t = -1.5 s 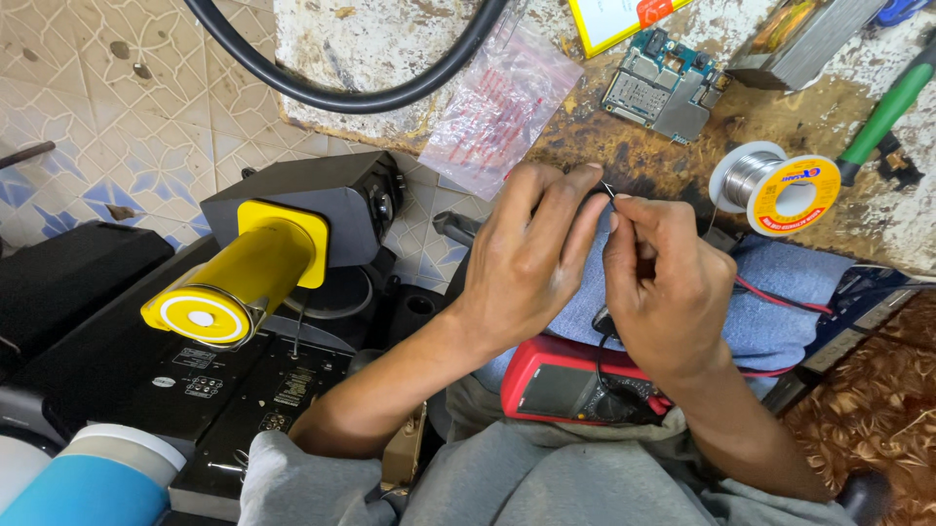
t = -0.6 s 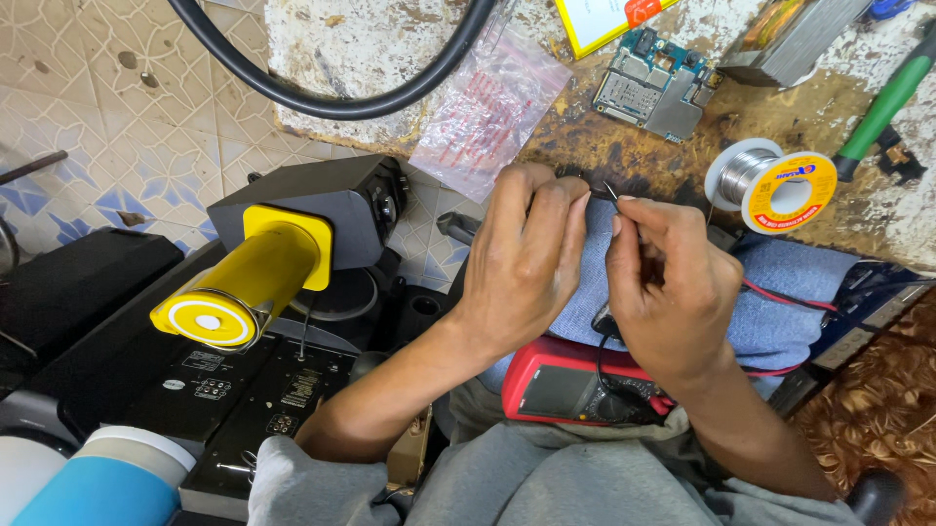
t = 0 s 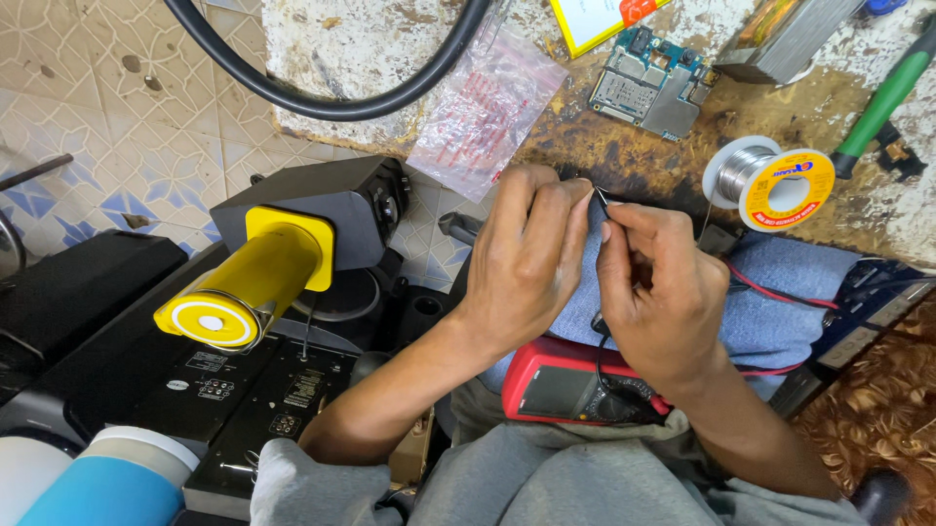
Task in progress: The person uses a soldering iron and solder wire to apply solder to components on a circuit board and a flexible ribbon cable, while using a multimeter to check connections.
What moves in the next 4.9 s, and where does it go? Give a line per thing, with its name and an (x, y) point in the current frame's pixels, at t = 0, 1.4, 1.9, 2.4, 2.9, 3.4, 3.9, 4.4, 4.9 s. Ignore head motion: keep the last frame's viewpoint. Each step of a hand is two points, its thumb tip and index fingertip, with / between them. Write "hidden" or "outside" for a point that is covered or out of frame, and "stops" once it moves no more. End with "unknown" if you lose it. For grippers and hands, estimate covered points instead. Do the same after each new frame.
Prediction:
small metal blade: (601, 200) (598, 185) (592, 188) (596, 181) (614, 191) (602, 186) (598, 181) (596, 188) (591, 185)
left hand: (580, 200)/(582, 184) (570, 199)/(585, 183) (575, 202)/(584, 171) (573, 198)/(584, 172) (574, 193)/(585, 178) (572, 195)/(581, 178) (571, 201)/(576, 186) (576, 209)/(581, 195) (566, 208)/(563, 200)
right hand: (612, 228)/(616, 212) (609, 217)/(614, 201) (602, 214)/(597, 197) (608, 209)/(598, 196) (633, 213)/(627, 202) (619, 202)/(610, 191) (612, 211)/(606, 213) (611, 210)/(605, 205) (613, 215)/(617, 195)

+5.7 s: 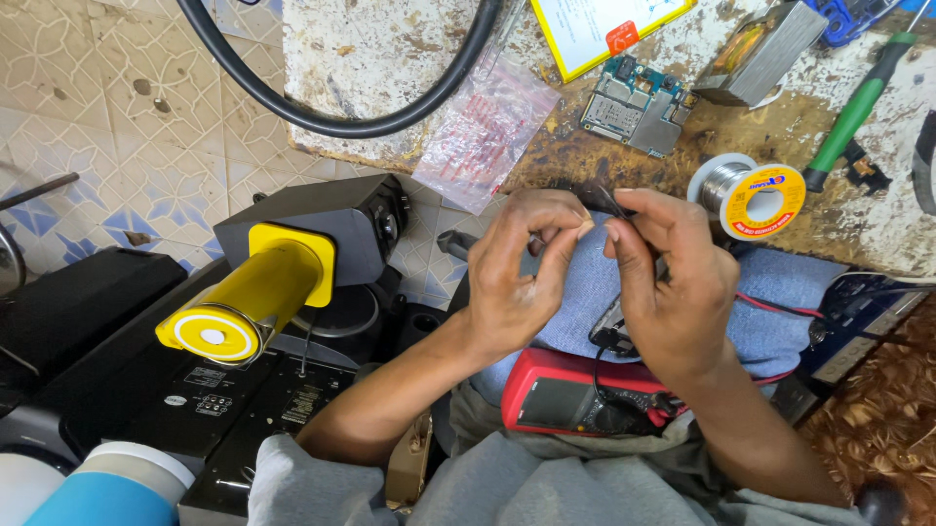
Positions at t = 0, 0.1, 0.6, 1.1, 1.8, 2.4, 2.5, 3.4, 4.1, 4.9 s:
small metal blade: (603, 199) (591, 201) (584, 195) (568, 180) (568, 181) (566, 173) (567, 175) (564, 175) (621, 207) (819, 203)
short thin wire: (598, 224) (587, 223) (573, 206) (560, 207) hidden hidden hidden (541, 196) (561, 217) hidden
left hand: (578, 223)/(579, 224) (567, 220)/(567, 223) (545, 206)/(552, 210) (543, 207)/(547, 206) (541, 205)/(545, 204) (535, 204)/(535, 203) (531, 205)/(532, 205) (520, 221)/(522, 215) (531, 233)/(544, 219) (630, 304)/(632, 304)
right hand: (618, 225)/(627, 200) (609, 231)/(607, 199) (599, 219)/(605, 198) (578, 196)/(586, 189) (577, 198)/(581, 185) (568, 198)/(569, 183) (569, 198)/(569, 183) (569, 200)/(564, 183) (627, 228)/(649, 194) (834, 227)/(865, 210)

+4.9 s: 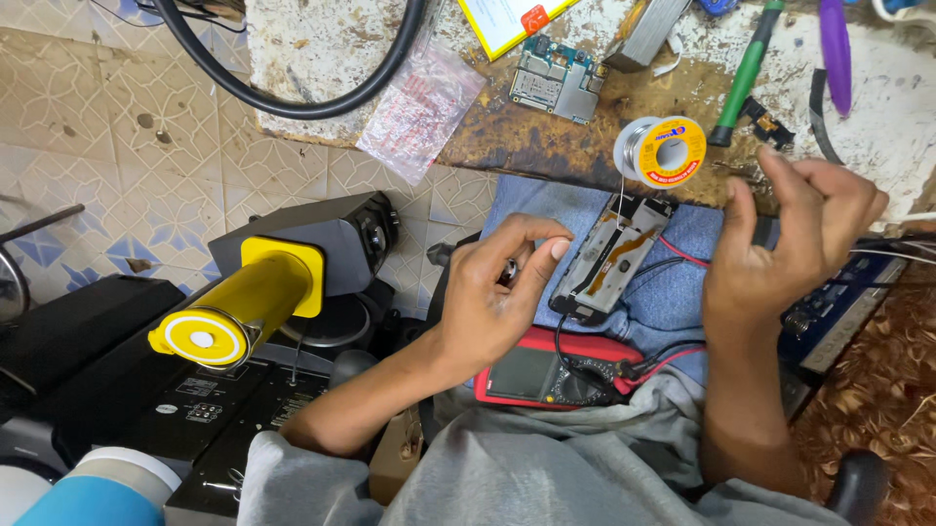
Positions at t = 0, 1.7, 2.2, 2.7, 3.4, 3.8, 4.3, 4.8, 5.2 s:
soldering iron with taped handle: hidden hidden hidden (851, 363) (762, 267) (752, 262) (749, 260) (756, 275) (758, 263)
left hand: (558, 243)/(564, 247) (576, 252)/(578, 252) (578, 248)/(580, 249) (585, 240)/(581, 245) (595, 229)/(596, 234) (594, 229)/(596, 231) (593, 227)/(595, 227) (593, 228)/(597, 229) (595, 234)/(598, 235)

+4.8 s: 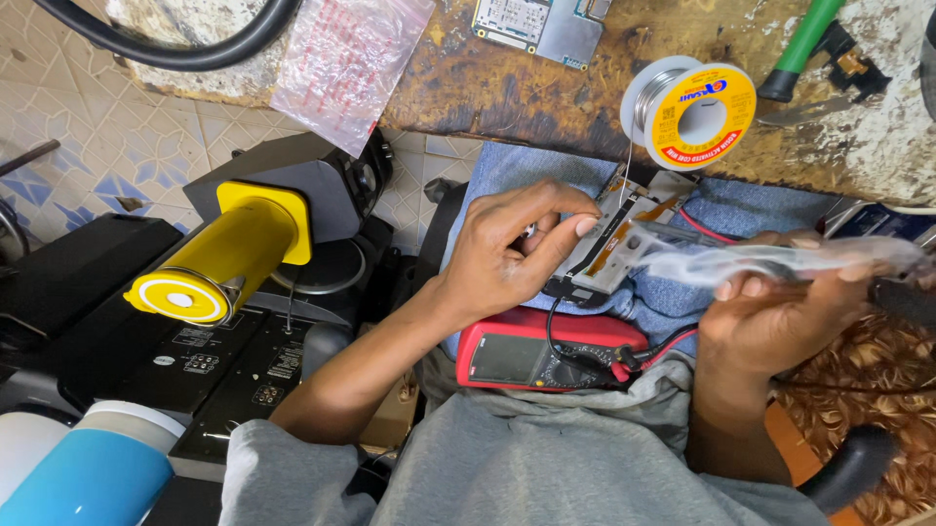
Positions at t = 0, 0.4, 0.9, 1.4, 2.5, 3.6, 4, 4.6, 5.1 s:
soldering iron with taped handle: (793, 264) (798, 264) (795, 262) (794, 263) (794, 262) (801, 268) (794, 279) outside hidden
short thin wire: (607, 218) (611, 227) (609, 225) (609, 224) (610, 226) (582, 236) hidden hidden hidden
left hand: (588, 222)/(594, 220) (588, 231)/(594, 229) (588, 231)/(594, 229) (589, 230)/(594, 227) (587, 232)/(592, 230) (556, 242)/(560, 230) (285, 7)/outside (397, 425)/(425, 403) (433, 373)/(442, 372)
right hand: (848, 269)/(801, 261) (851, 255)/(814, 258) (849, 253)/(811, 255) (846, 253)/(809, 259) (844, 253)/(806, 259) (855, 268)/(816, 267) (843, 278)/(807, 279) outside unknown

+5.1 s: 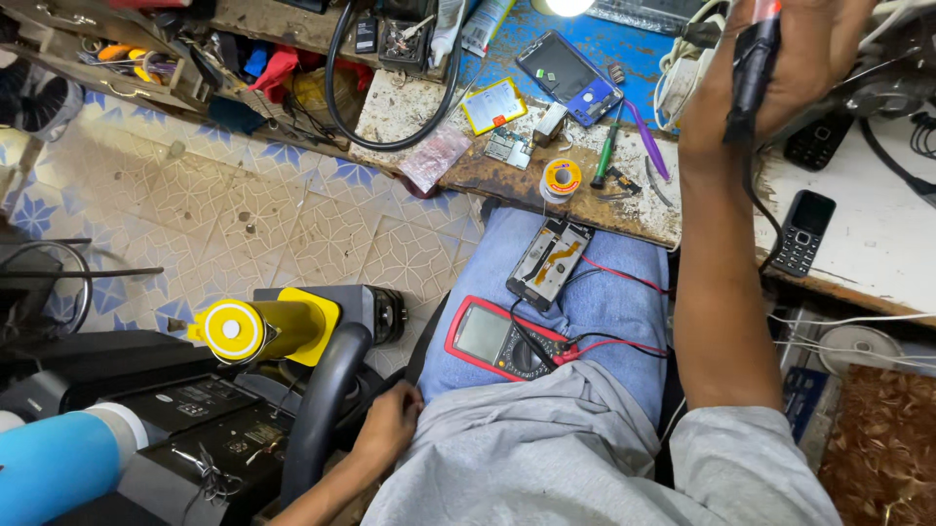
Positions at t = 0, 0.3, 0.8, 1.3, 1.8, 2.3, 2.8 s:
soldering iron with taped handle: (760, 29) (719, 121) (687, 203) (665, 249) (651, 265) (663, 265) (663, 267)
left hand: (410, 408)/(418, 407) (424, 429)/(424, 411) (410, 411)/(415, 398) (431, 392)/(427, 383) (426, 397)/(420, 403) (421, 394)/(418, 407) (429, 397)/(418, 409)
right hand: outside (699, 100)/(726, 62) (664, 187)/(686, 172) (644, 235)/(663, 225) (627, 259)/(649, 245) (636, 264)/(660, 253) (642, 266)/(662, 252)

